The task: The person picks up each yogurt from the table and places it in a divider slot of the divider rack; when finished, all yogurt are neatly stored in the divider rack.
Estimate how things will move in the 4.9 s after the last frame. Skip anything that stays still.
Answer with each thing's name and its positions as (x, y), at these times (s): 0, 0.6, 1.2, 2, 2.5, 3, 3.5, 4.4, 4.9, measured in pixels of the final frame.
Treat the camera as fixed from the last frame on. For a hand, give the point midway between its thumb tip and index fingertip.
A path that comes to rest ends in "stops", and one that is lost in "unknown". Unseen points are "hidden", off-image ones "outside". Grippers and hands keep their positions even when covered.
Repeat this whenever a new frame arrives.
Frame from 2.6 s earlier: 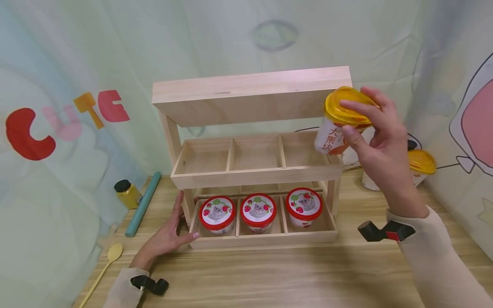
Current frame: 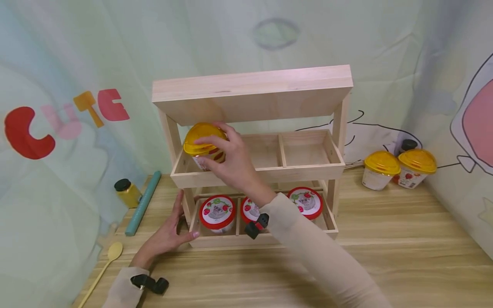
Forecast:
right hand: (190, 152) (215, 146) (272, 153) (337, 152) (360, 159) (363, 159) (360, 158) stops

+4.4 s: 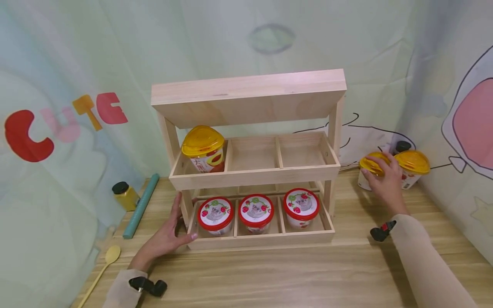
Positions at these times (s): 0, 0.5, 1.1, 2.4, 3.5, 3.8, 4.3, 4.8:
white yogurt cup with yellow lid: (374, 171) (374, 171) (378, 165) (382, 145) (363, 135) (338, 134) (301, 135) (270, 136)
right hand: (355, 163) (355, 163) (358, 161) (366, 141) (351, 135) (326, 133) (286, 135) (253, 138)

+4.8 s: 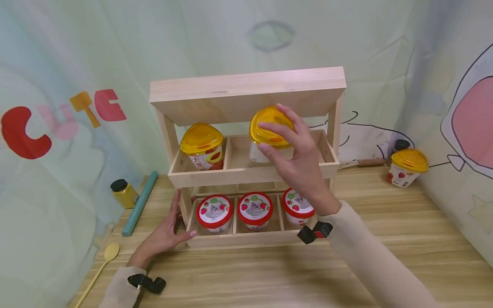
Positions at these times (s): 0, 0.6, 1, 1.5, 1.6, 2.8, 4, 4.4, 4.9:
white yogurt cup with yellow lid: (269, 134) (253, 140) stops
right hand: (252, 136) (233, 142) (228, 144) (249, 143) (258, 143) (358, 145) (386, 158) stops

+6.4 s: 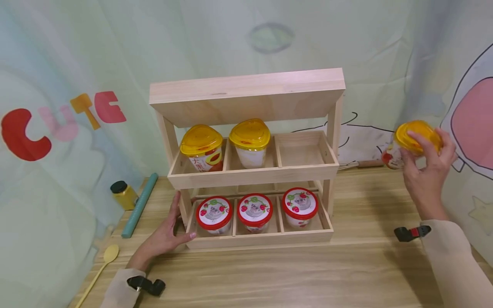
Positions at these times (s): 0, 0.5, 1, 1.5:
white yogurt cup with yellow lid: (411, 144) (404, 132) (386, 125) (354, 127)
right hand: (394, 141) (390, 131) (376, 128) (341, 135)

